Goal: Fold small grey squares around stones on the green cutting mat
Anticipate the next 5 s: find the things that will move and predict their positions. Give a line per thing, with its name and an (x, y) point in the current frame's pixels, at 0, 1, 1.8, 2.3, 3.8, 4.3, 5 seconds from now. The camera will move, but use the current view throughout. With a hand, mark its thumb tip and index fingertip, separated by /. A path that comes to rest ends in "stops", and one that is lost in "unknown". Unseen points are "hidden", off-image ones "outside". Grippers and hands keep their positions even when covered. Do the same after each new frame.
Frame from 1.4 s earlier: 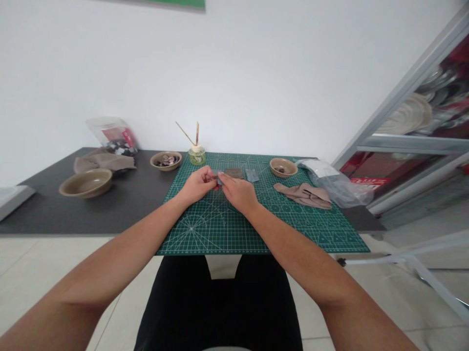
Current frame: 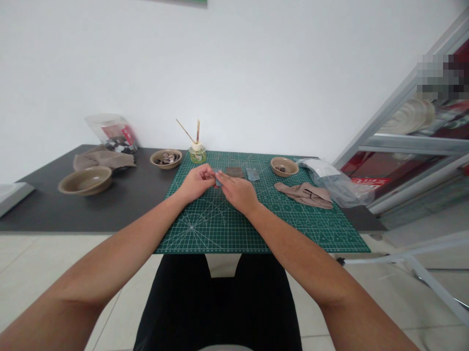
grey sandpaper square: (218, 180) (219, 179) (220, 179) (224, 175) (228, 182) stops
left hand: (218, 182)/(213, 178) (219, 180)/(213, 177) (219, 180)/(213, 179) (218, 175)/(213, 169) (222, 186)/(218, 181) stops
right hand: (224, 185)/(215, 175) (225, 185)/(218, 173) (224, 184)/(217, 174) (229, 179)/(223, 172) (222, 183)/(223, 180) stops

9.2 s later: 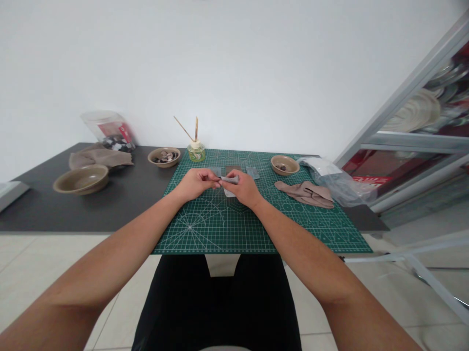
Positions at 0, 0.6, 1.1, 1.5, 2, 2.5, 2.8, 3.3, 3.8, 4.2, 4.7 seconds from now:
grey sandpaper square: (229, 183) (228, 183) (230, 184) (227, 192) stops
small dark stone: (218, 180) (218, 180) (218, 177) (220, 178) (223, 184) (224, 186) (224, 190) (225, 189) stops
left hand: (220, 186)/(217, 184) (220, 187)/(217, 183) (219, 182)/(216, 174) (221, 183)/(218, 177) (211, 183)/(219, 171) (210, 185)/(221, 175) (210, 186)/(221, 178) (212, 185)/(221, 179) (221, 193)/(221, 190) stops
right hand: (219, 182)/(226, 183) (218, 182)/(224, 182) (224, 177)/(228, 176) (221, 180)/(222, 174) (222, 186)/(222, 184) (223, 188)/(223, 187) (224, 193)/(223, 189) (225, 192)/(223, 189) (224, 192)/(226, 189) stops

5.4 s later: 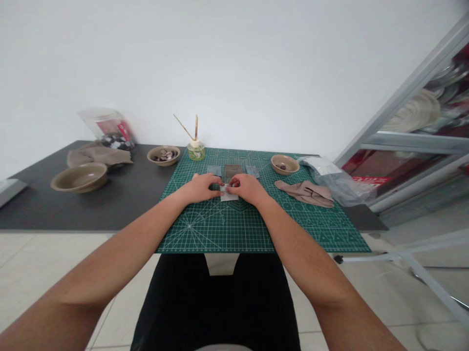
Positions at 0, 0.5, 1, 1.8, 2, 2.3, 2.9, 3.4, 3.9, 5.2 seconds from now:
small dark stone: (228, 187) (228, 188) (227, 188) (230, 187) (224, 188) (230, 188) (231, 189) (226, 191) (226, 188) (243, 165)
right hand: (228, 189)/(230, 188) (228, 192)/(227, 189) (228, 192)/(227, 189) (230, 190)/(230, 188) (225, 191)/(224, 188) (230, 193)/(229, 190) (232, 194)/(231, 191) (228, 195)/(226, 192) (226, 192)/(226, 189) (243, 163)/(246, 163)

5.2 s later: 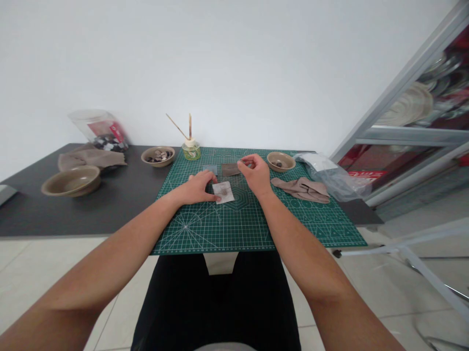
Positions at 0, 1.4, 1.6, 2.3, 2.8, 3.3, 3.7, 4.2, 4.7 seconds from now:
grey sandpaper square: (224, 192) (191, 170) (193, 172) (193, 172) (195, 176) stops
small dark stone: (239, 164) (236, 166) (235, 166) (233, 167) (233, 170) (213, 174) (203, 173) (188, 160) (192, 162)
left hand: (219, 199)/(215, 186) (188, 175)/(188, 173) (192, 179)/(193, 175) (196, 180)/(192, 165) (194, 168)/(191, 159) (210, 179)/(211, 172) (203, 176)/(203, 168) (193, 162)/(193, 159) (196, 166)/(193, 160)
right hand: (239, 162)/(241, 162) (235, 167)/(238, 166) (234, 168)/(236, 167) (233, 170)/(232, 168) (231, 170)/(233, 169) (212, 178)/(213, 174) (205, 178)/(204, 173) (196, 140)/(203, 130) (184, 128)/(192, 128)

